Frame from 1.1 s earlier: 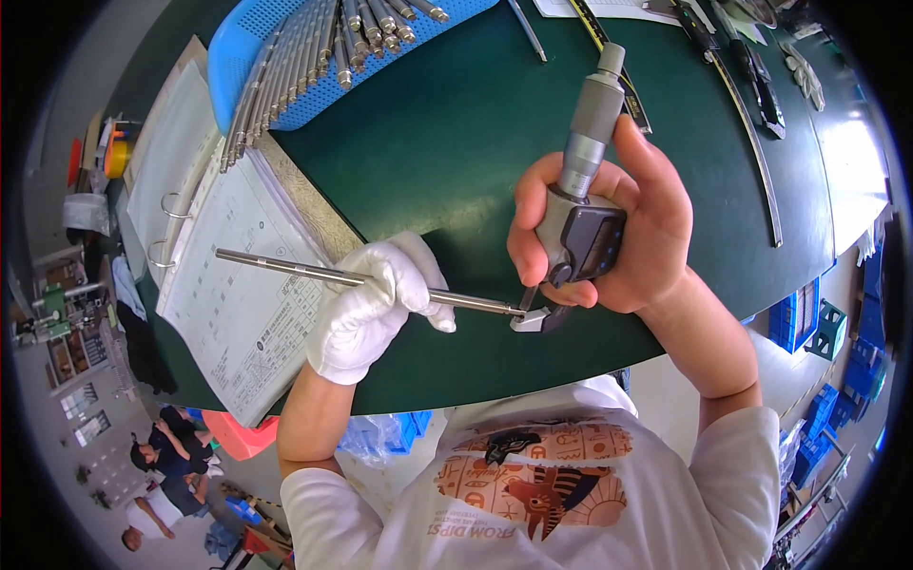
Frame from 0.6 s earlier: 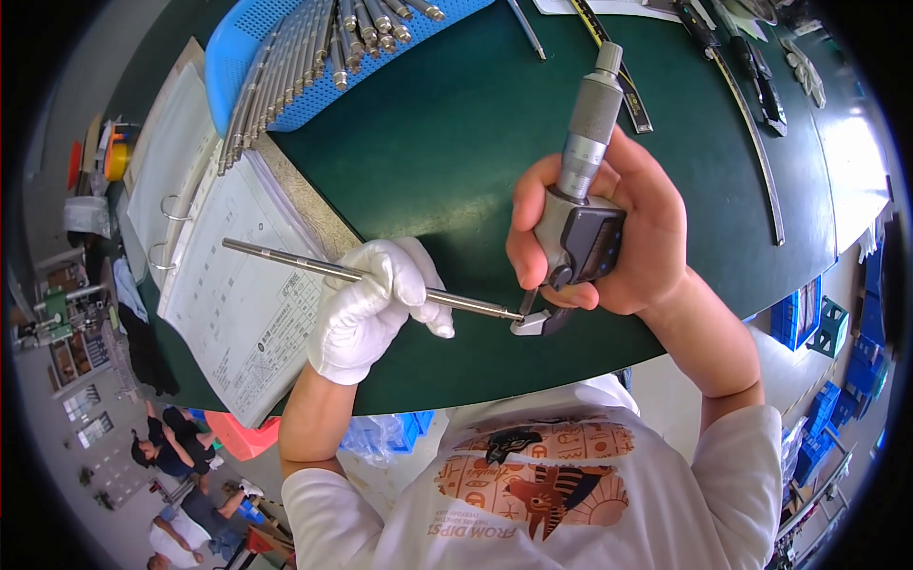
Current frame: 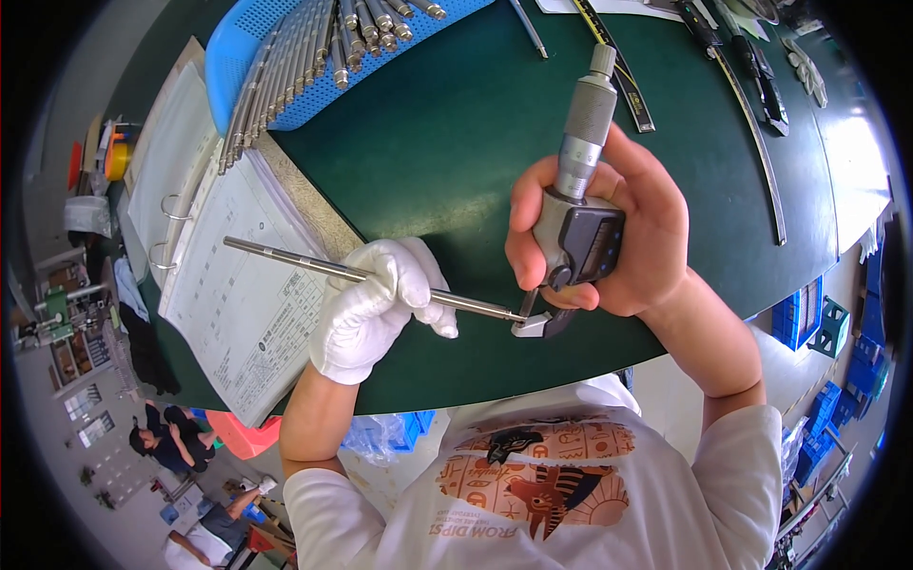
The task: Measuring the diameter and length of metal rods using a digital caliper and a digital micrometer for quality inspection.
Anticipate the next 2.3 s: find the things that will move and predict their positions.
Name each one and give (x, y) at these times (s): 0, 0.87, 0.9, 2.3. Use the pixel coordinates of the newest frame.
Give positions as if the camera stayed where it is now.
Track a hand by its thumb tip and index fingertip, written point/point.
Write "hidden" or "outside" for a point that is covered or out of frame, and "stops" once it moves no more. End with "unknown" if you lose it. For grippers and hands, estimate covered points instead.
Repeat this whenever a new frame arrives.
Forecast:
right hand: (620, 112)/(519, 216) (609, 115)/(510, 215) (609, 115)/(511, 216) (595, 123)/(509, 213)

